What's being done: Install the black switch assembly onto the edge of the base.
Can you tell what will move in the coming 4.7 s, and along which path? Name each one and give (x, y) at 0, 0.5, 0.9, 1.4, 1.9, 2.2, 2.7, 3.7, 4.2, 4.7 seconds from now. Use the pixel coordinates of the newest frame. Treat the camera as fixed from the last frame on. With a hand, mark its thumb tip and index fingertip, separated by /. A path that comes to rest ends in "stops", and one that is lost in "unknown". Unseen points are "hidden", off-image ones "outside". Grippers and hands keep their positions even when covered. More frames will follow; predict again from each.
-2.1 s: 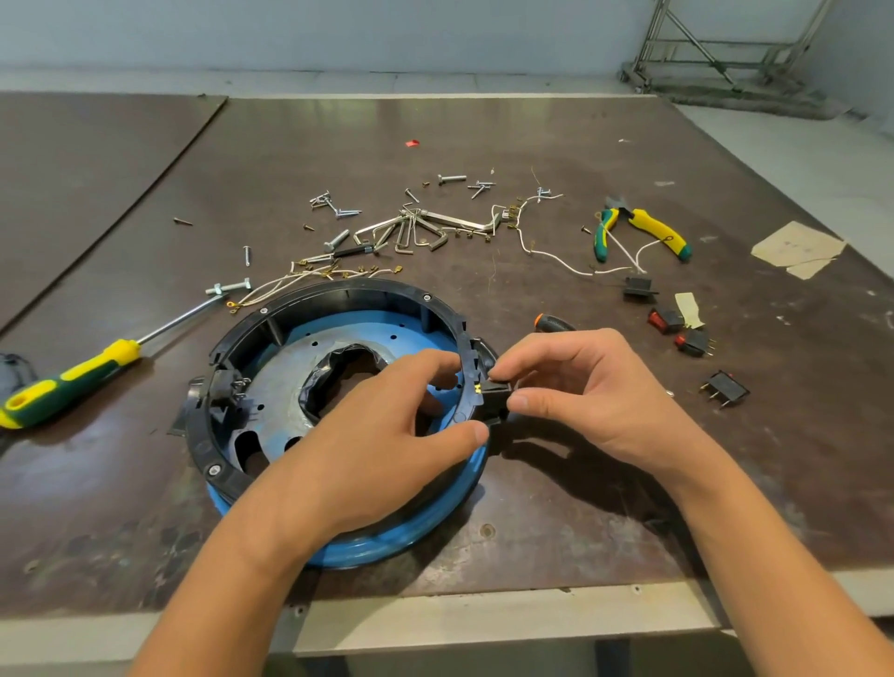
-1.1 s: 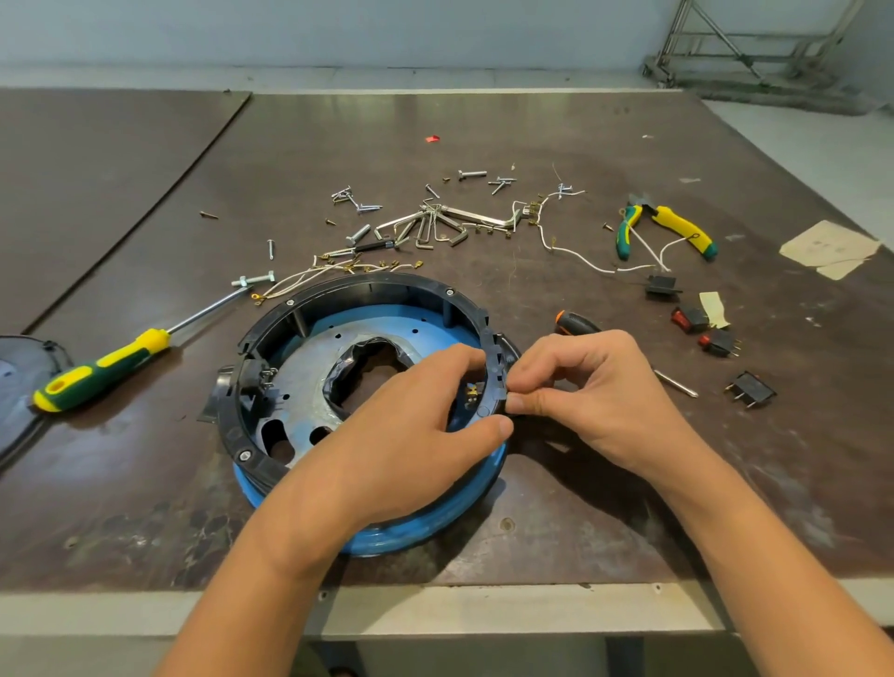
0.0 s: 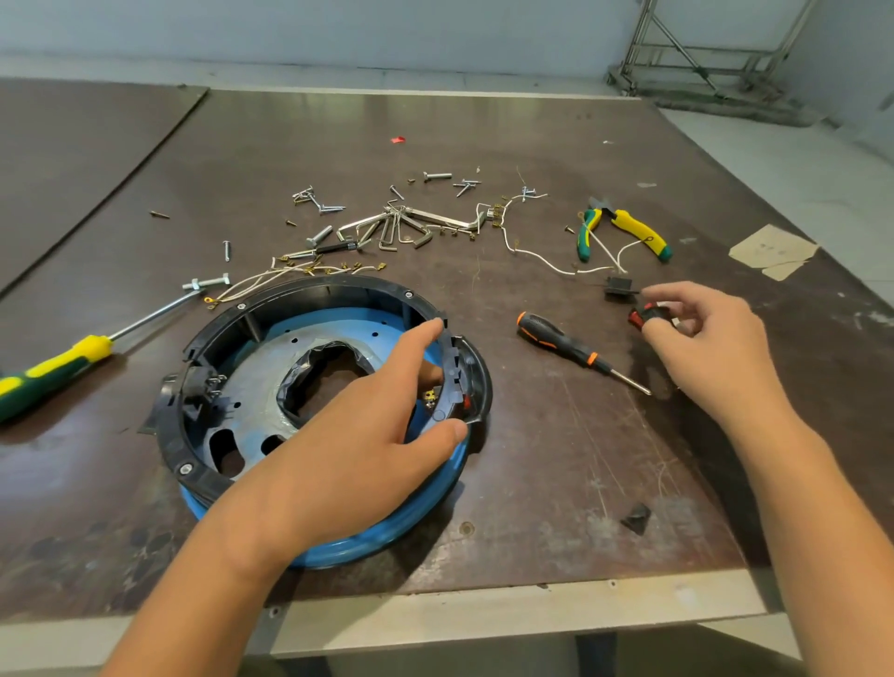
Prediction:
black and red rocker switch: (684, 328) (506, 336) (500, 351) (490, 357) (479, 358) (478, 357) (481, 359) (476, 374) (482, 380) (469, 374)
left hand: (468, 422)/(448, 307) (465, 424)/(453, 313) (469, 427)/(458, 316) (469, 424)/(462, 319) (466, 421)/(479, 337) (466, 421)/(480, 334) (467, 424)/(453, 313) (470, 422)/(463, 325) (471, 425)/(452, 320) (471, 425)/(449, 314)
right hand: (649, 322)/(634, 294) (524, 341)/(492, 311) (512, 369)/(491, 309) (500, 382)/(483, 320) (486, 385)/(477, 327) (482, 387)/(476, 305) (486, 361)/(477, 344) (485, 372)/(470, 361) (494, 364)/(479, 393) (476, 368)/(462, 371)

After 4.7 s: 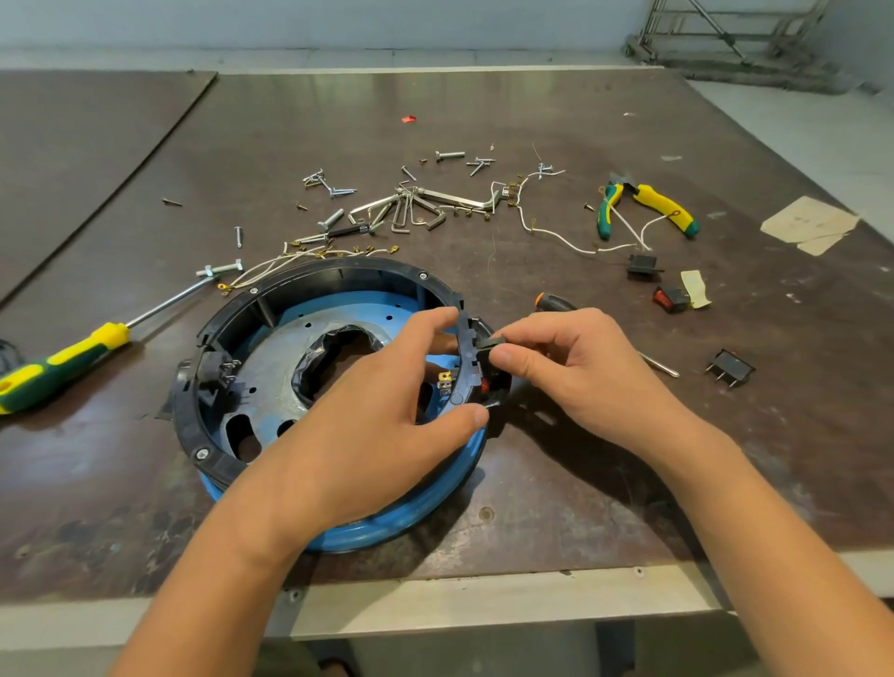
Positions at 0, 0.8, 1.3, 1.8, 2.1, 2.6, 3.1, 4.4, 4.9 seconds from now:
round blue and black base: (334, 398) (335, 396) (337, 397) (334, 396) (335, 398) (337, 433) stops
black and red rocker switch: (489, 356) (478, 352) (481, 360) (481, 359) (482, 361) (492, 415) stops
black and red rocker switch: (731, 367) (731, 367) (731, 367) (733, 374) (718, 353) (589, 318) (547, 333) (515, 373) (509, 380)
left hand: (492, 409)/(466, 294) (491, 407)/(462, 282) (492, 410)/(479, 299) (490, 413)/(479, 302) (493, 416)/(475, 295) (514, 437)/(480, 313) (522, 434)/(486, 294) (521, 438)/(478, 294) (524, 440)/(484, 303)
right hand: (494, 351)/(480, 354) (492, 356)/(471, 357) (483, 359)/(470, 350) (695, 366)/(696, 332) (682, 375)/(691, 341) (609, 331)/(575, 279) (569, 337)/(529, 287) (515, 391)/(512, 364) (509, 393)/(506, 368)

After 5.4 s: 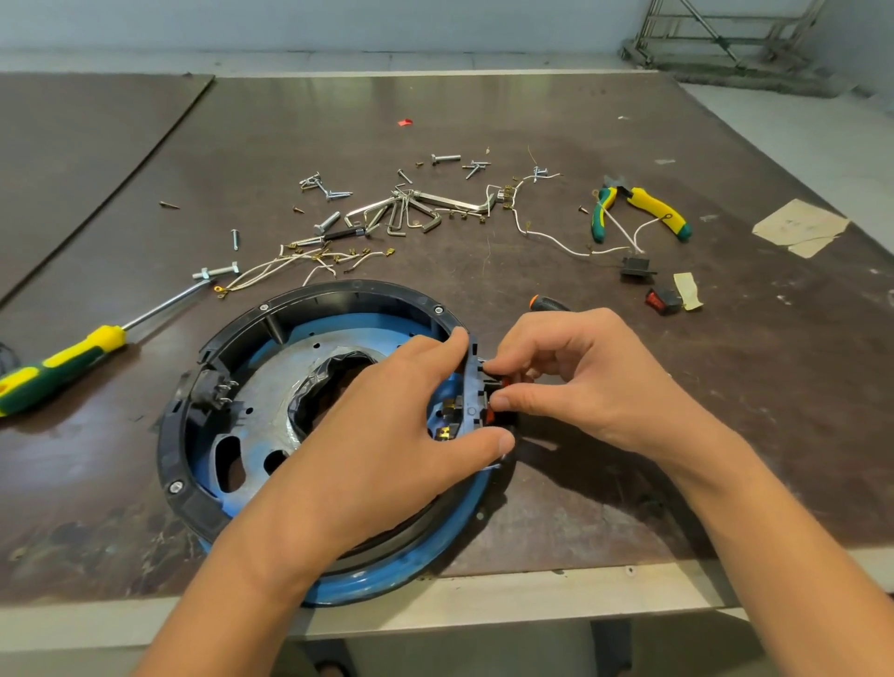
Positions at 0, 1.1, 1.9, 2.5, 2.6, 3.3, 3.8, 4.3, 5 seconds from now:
black and red rocker switch: (486, 415) (485, 415) hidden hidden hidden (449, 405) (449, 406) (484, 413) (485, 412)
black and red rocker switch: (664, 300) (664, 300) (632, 298) (516, 336) (509, 337) (491, 349) (496, 364) (487, 355) (486, 360)
left hand: (517, 437)/(478, 311) (516, 428)/(488, 315) (505, 401)/(491, 322) (507, 404)/(482, 309) (505, 402)/(493, 337) (509, 408)/(436, 275) (519, 430)/(411, 265) (534, 482)/(442, 274) (528, 470)/(444, 278)
right hand: (494, 397)/(487, 369) (528, 329)/(521, 304) (648, 293)/(613, 272) (533, 327)/(511, 297) (527, 338)/(503, 308) (505, 331)/(483, 345) (504, 343)/(497, 362) (498, 345)/(479, 351) (495, 357)/(487, 356)

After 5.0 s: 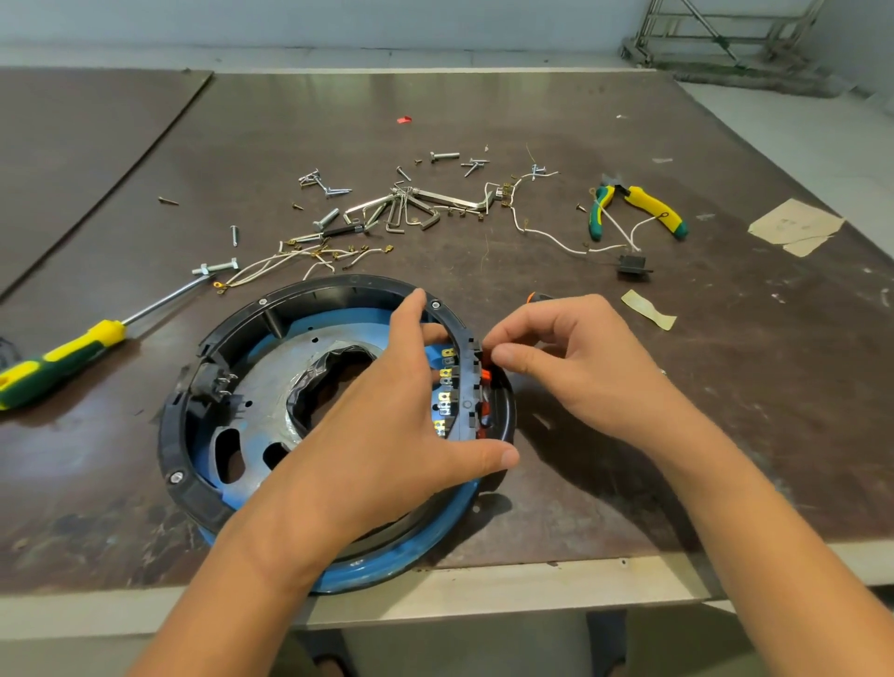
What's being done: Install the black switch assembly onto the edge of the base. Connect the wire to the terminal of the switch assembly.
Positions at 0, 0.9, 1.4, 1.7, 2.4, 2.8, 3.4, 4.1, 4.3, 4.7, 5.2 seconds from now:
round blue and black base: (332, 427) (333, 430) (399, 430) (446, 433) (470, 466) (462, 442) (453, 421) stops
black and red rocker switch: (481, 431) (506, 392) (519, 373) (540, 346) (518, 337) (513, 319) stops
black and red rocker switch: (482, 408) (449, 397) (506, 354) (522, 331) (494, 330) (490, 313) stops
black and red rocker switch: (482, 375) (449, 373) (492, 337) (501, 319) (469, 325) (465, 310) stops
black and red rocker switch: (483, 356) (444, 350) (473, 322) (477, 311) (441, 325) (440, 309) stops
long white wire with black socket: (563, 246) (563, 246) (563, 246) (563, 246) (563, 246) (563, 246) (550, 233) (567, 201) (600, 141) (675, 99) (638, 123)
left hand: (522, 462)/(441, 274) (373, 346)/(378, 292) (296, 349)/(308, 272) (335, 372)/(316, 338) (370, 327)/(385, 288) (344, 276)/(383, 282) (323, 300)/(343, 291) (333, 303)/(347, 290) (332, 305)/(346, 289) (331, 303)/(345, 287) (330, 289)/(347, 275)
right hand: (492, 353)/(484, 351) (403, 434)/(442, 348) (499, 350)/(495, 293) (527, 311)/(515, 300) (492, 311)/(474, 290) (522, 248)/(518, 240) (565, 266)/(543, 259) (579, 210)/(564, 198) (611, 171)/(603, 148) (668, 114)/(662, 96) (623, 154)/(618, 134)

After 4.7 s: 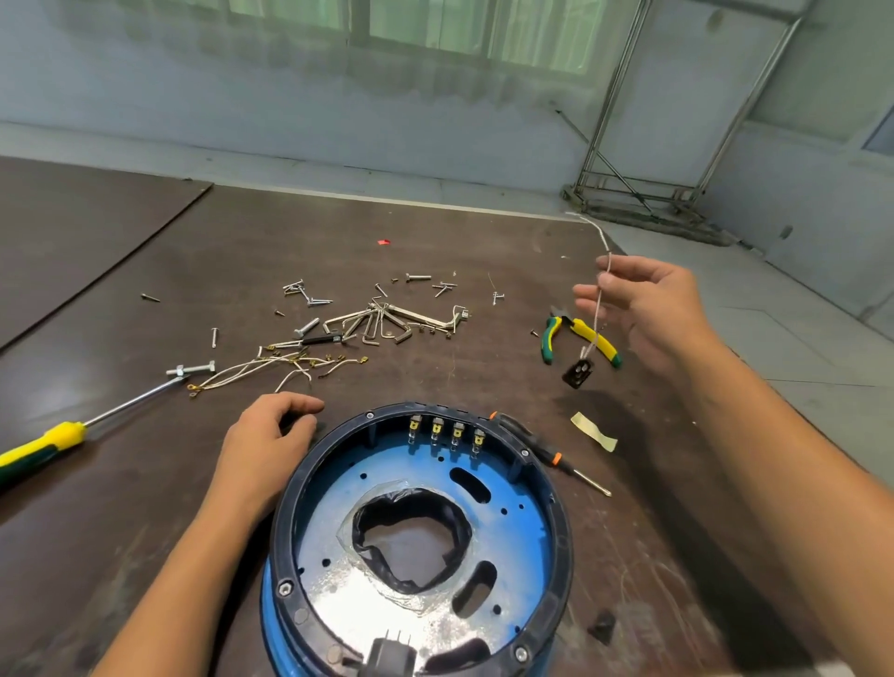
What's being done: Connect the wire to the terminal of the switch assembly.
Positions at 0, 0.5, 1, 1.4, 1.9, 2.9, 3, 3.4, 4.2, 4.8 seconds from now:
long white wire with black socket: (605, 276) (579, 294) (536, 332) (547, 403) stops
left hand: (308, 414)/(324, 399) (311, 402)/(328, 390) (294, 426)/(301, 400) (297, 423)/(295, 399) (297, 422)/(299, 402) (308, 390)/(307, 383) (312, 389)/(309, 387) (323, 415)/(324, 407) (282, 402)/(303, 391) (261, 397)/(267, 369)
right hand: (601, 282)/(596, 269) (569, 308)/(564, 293) (557, 343)/(538, 334) (523, 376)/(511, 359) (355, 369)/(333, 341) (319, 354)/(300, 315) (312, 363)/(296, 325) (305, 368)/(290, 338) (326, 362)/(303, 347) (318, 360)/(304, 367)

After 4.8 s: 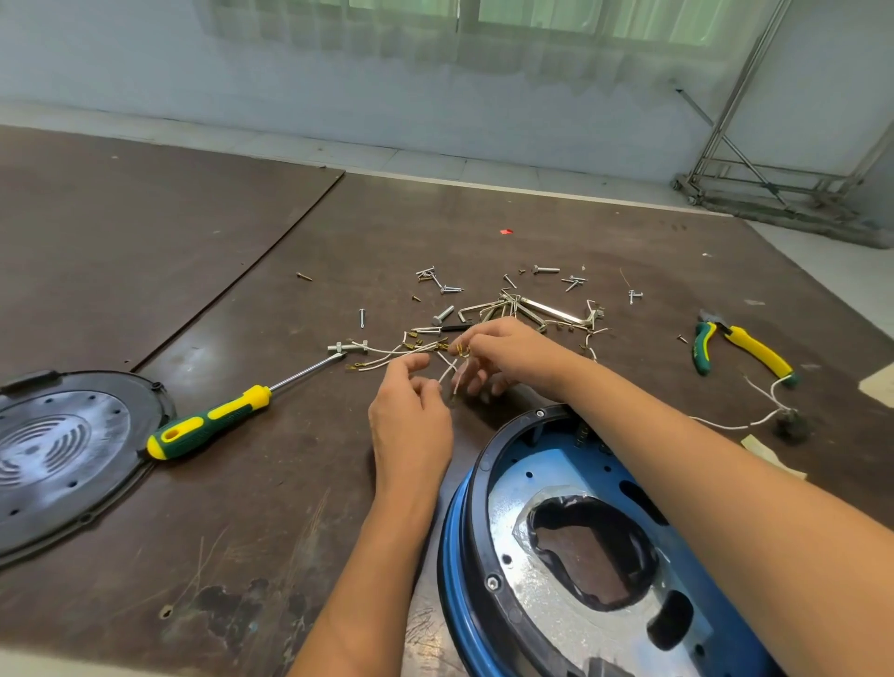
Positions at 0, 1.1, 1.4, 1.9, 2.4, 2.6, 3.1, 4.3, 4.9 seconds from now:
round blue and black base: (608, 550) (608, 550) (608, 550) (608, 550) (610, 577) (619, 593) (617, 599) stops
black and red rocker switch: (591, 433) (591, 433) (591, 433) (591, 433) (589, 435) (586, 446) (582, 448) hidden (579, 446)
black and red rocker switch: (586, 431) (586, 431) (586, 431) (586, 431) (585, 434) (583, 445) stops
short white wire with brass terminals: (458, 356) (495, 314) (534, 347) (616, 422) (609, 471) (607, 494) (604, 481) (606, 470) (602, 472)
left hand: (425, 382)/(432, 354) (427, 385)/(434, 357) (488, 370)/(512, 351) (585, 422)/(606, 423) (593, 466)/(592, 472) (590, 487)/(587, 497) (597, 480)/(585, 478) (596, 468)/(594, 478) (584, 475)/(592, 481)
right hand: (468, 349)/(452, 354) (502, 301)/(490, 318) (555, 351)/(548, 324) (631, 425)/(634, 403) (616, 480)/(622, 464) (613, 503)/(620, 486) (607, 480)/(609, 483) (607, 471)/(616, 466) (602, 469)/(615, 447)

